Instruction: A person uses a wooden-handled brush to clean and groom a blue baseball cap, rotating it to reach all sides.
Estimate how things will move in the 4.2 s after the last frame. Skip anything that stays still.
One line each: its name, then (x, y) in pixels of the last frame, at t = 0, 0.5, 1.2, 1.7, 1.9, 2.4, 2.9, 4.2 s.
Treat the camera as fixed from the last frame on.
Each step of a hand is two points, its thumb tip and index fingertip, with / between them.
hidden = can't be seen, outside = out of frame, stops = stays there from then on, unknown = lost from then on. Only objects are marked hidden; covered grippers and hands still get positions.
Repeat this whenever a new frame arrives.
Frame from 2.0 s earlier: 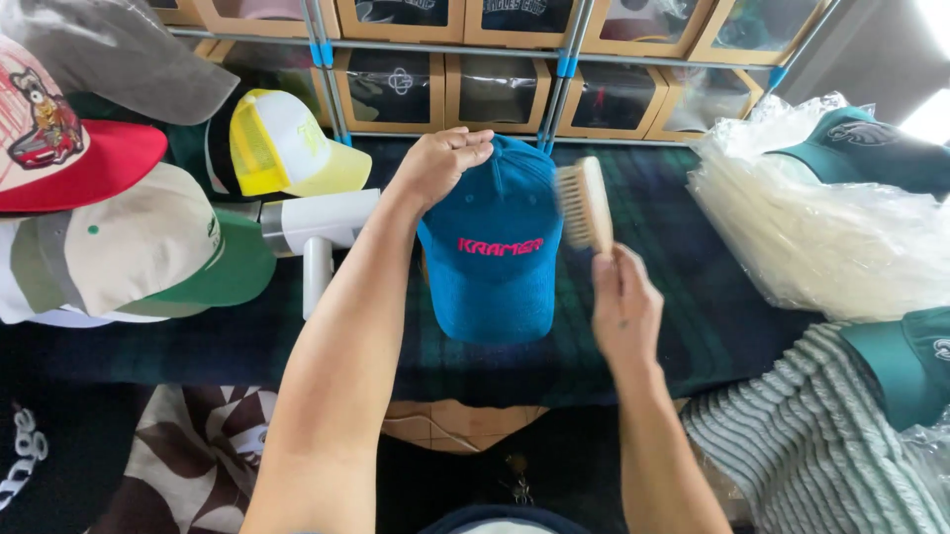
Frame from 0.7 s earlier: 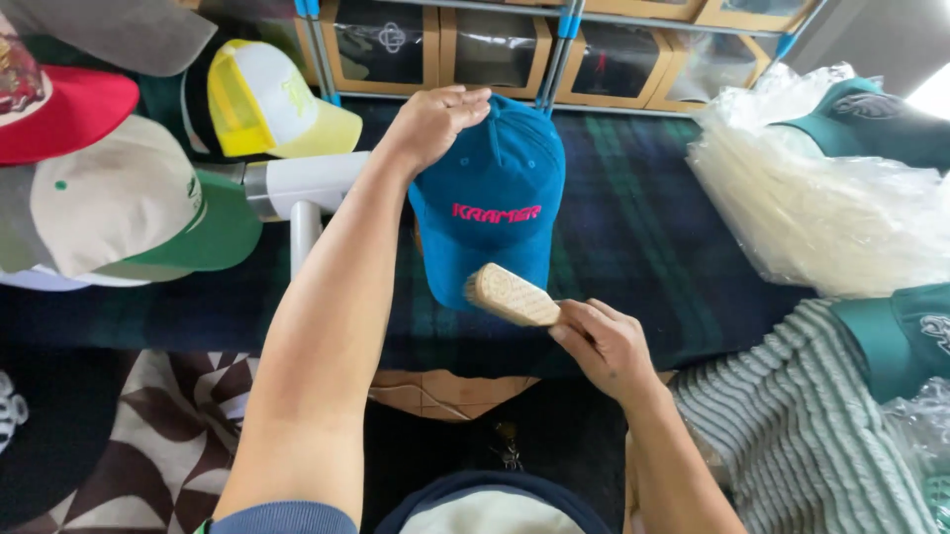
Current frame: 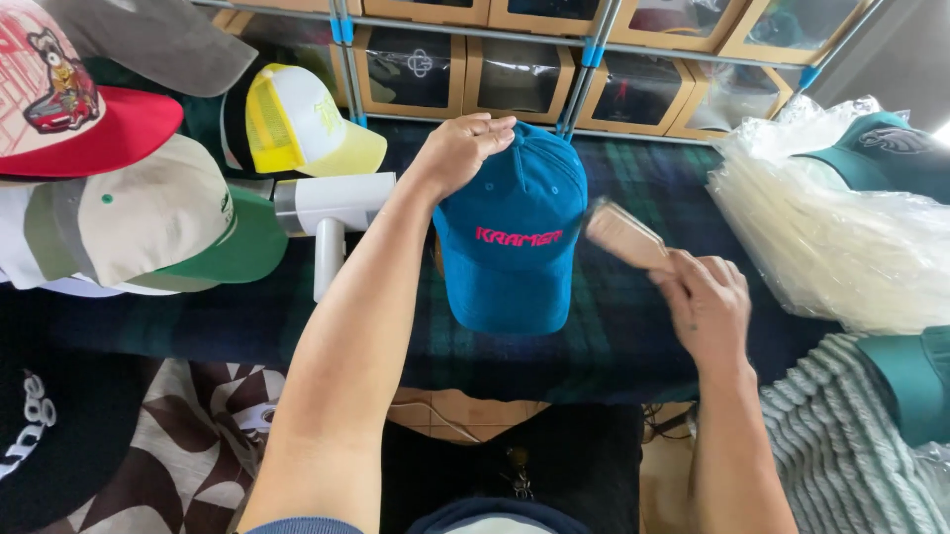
wooden-handled brush: (634, 242) (607, 183) (613, 222) (598, 198) (603, 212) (589, 173) (555, 117) (586, 194)
left hand: (508, 133)/(514, 130) (508, 134)/(514, 130) (506, 133)/(513, 129) (508, 131)/(514, 126) (508, 127)/(507, 116) (490, 144)/(490, 129) (492, 142)/(480, 111) (493, 139)/(483, 117)
right hand: (656, 273)/(668, 253) (623, 214)/(615, 230) (624, 262)/(625, 241) (606, 216)/(604, 211) (609, 245)/(601, 235) (599, 166)/(578, 176) (588, 132)/(581, 133) (585, 211)/(576, 208)

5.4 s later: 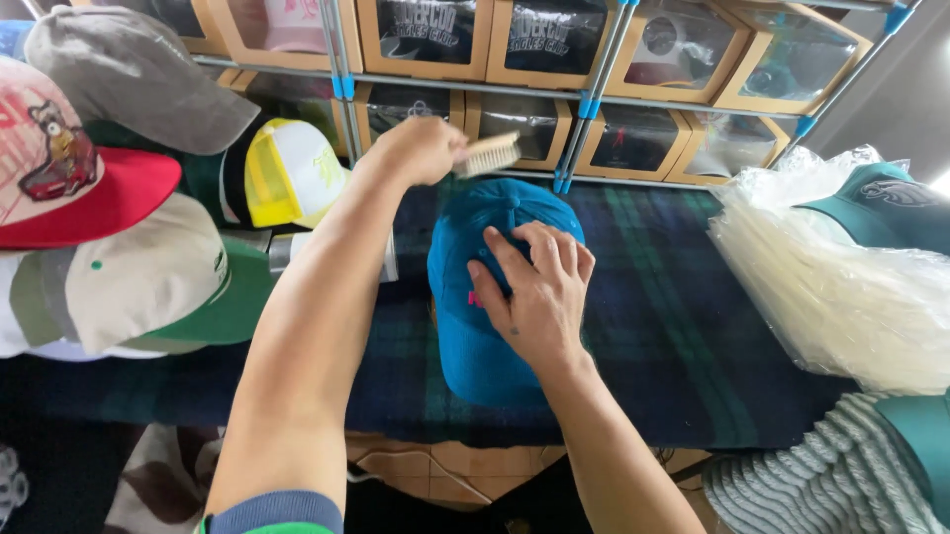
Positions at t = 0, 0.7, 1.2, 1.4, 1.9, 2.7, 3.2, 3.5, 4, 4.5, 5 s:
wooden-handled brush: (484, 154) (493, 129) (462, 139) (477, 171) (437, 195) (413, 293) (417, 245) (423, 263) (431, 200) (474, 181) (463, 178)
left hand: (467, 159)/(464, 163) (468, 130)/(462, 142) (439, 145)/(436, 165) (449, 185)/(451, 198) (422, 226)/(414, 204) (405, 328)/(397, 299) (425, 289)/(418, 261) (431, 306)/(418, 273) (420, 231)/(420, 220) (451, 206)/(444, 205) (452, 194)/(441, 220)
right hand: (474, 264)/(488, 234) (529, 206)/(525, 184) (520, 201)/(516, 184) (519, 204)/(528, 188) (525, 207)/(529, 187) (527, 209)/(530, 189) (538, 205)/(529, 183) stops

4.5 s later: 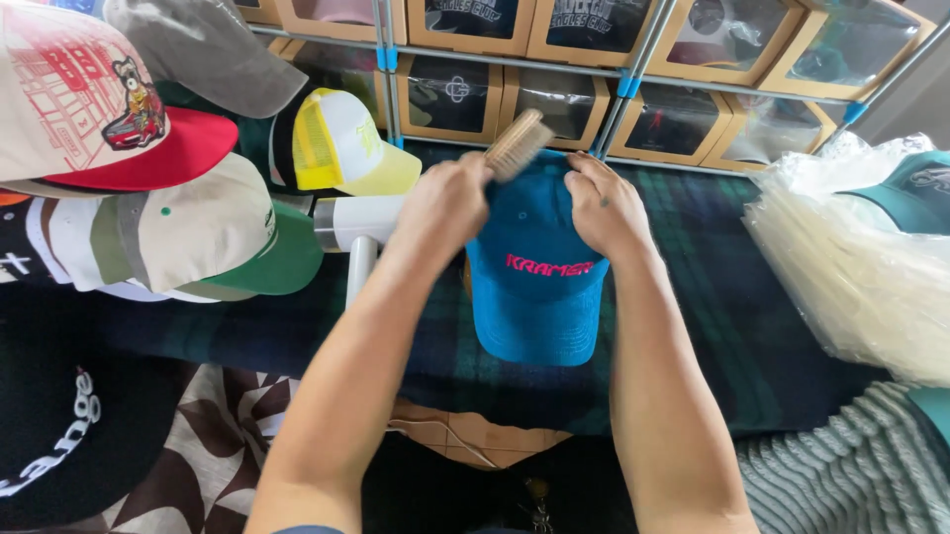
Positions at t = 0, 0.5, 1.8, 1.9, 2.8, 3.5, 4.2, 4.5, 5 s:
wooden-handled brush: (512, 148) (500, 147) (484, 152) (471, 159) (528, 182) (452, 195) (532, 169) (437, 266) (494, 190)
left hand: (488, 173)/(481, 172) (488, 162)/(476, 188) (462, 148)/(448, 166) (451, 165)/(436, 174) (513, 227)/(506, 194) (437, 212)/(439, 215) (507, 214)/(506, 183) (427, 296)/(421, 275) (537, 252)/(516, 267)
right hand: (576, 174)/(568, 154) (569, 173)/(570, 157) (559, 163)/(575, 163) (553, 160)/(561, 159) (565, 171)/(558, 164) (561, 152)/(553, 147) (575, 161)/(560, 162) (570, 158)/(557, 151) (535, 288)/(536, 247)

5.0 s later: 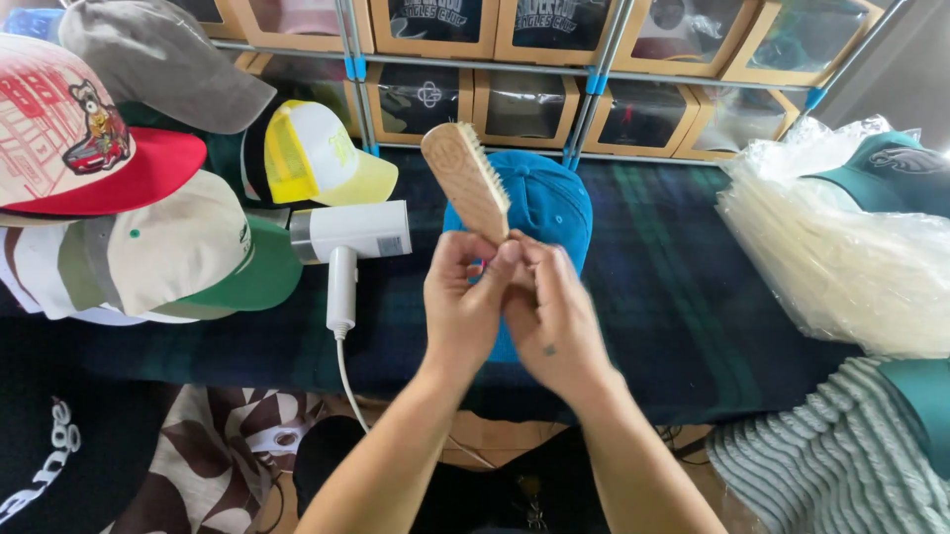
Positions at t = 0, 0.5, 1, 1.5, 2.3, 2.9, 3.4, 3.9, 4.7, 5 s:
wooden-handled brush: (471, 190) (630, 184) (550, 149) (575, 156) (563, 119) (586, 185) (587, 187) (620, 226) (607, 170) (583, 181)
left hand: (516, 249)/(497, 264) (472, 170)/(471, 158) (483, 167)/(481, 131) (505, 153)/(498, 123) (519, 143)/(507, 147) (511, 144)/(498, 148) (513, 152)/(504, 149) stops
right hand: (516, 284)/(514, 244) (647, 213)/(655, 202) (596, 168)/(592, 162) (609, 177)/(602, 185) (607, 153)/(596, 144) (582, 191)/(582, 194) (607, 207)/(598, 201) (629, 275)/(625, 257) (626, 206)/(621, 193) (603, 245)/(602, 220)

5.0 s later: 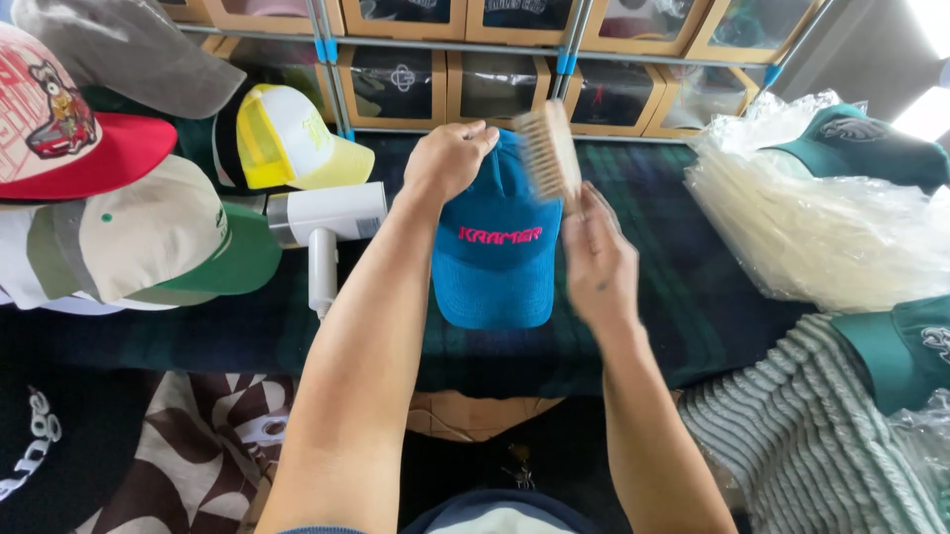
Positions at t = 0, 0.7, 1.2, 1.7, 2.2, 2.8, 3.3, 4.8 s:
wooden-handled brush: (555, 157) (495, 286) (510, 277) (511, 216) (606, 219) (620, 230) (588, 218) (535, 133)
right hand: (576, 218)/(574, 195) (543, 306)/(545, 299) (554, 294)/(546, 273) (546, 266)/(547, 239) (613, 263)/(624, 246) (632, 282)/(638, 262) (591, 261)/(599, 236) (562, 153)/(554, 152)

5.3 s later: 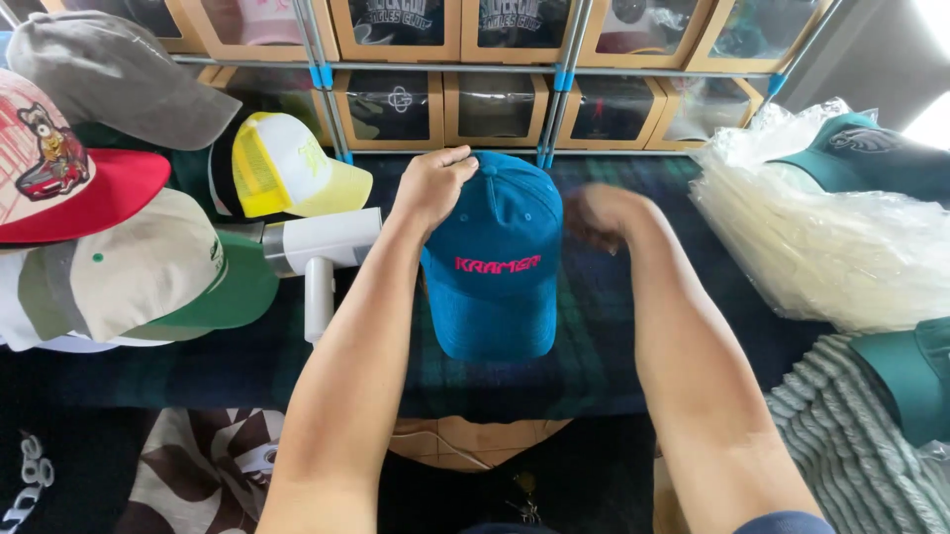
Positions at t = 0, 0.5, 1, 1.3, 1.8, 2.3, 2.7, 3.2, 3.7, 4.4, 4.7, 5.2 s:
wooden-handled brush: (573, 212) (548, 149) (578, 229) (562, 215) (570, 197) (569, 206) (579, 231) (499, 70) (490, 147) (474, 113) (466, 97) (453, 117)
left hand: (474, 160)/(471, 147) (472, 160)/(470, 147) (472, 161)/(469, 146) (474, 158)/(471, 144) (472, 159)/(471, 146) (470, 157)/(469, 143) (474, 159)/(473, 145) (533, 148)/(506, 105) (459, 143)/(456, 144) (443, 175)/(432, 192) (438, 96)/(436, 116) (422, 125)/(424, 148)
right hand: (575, 219)/(571, 234) (585, 174)/(574, 158) (585, 277)/(583, 253) (578, 277)/(582, 245) (587, 244)/(585, 216) (564, 206)/(552, 196) (596, 269)/(583, 248) (519, 166)/(532, 129) (470, 206)/(476, 189) (473, 205)/(478, 190) (517, 166)/(511, 139) (518, 166)/(508, 156)

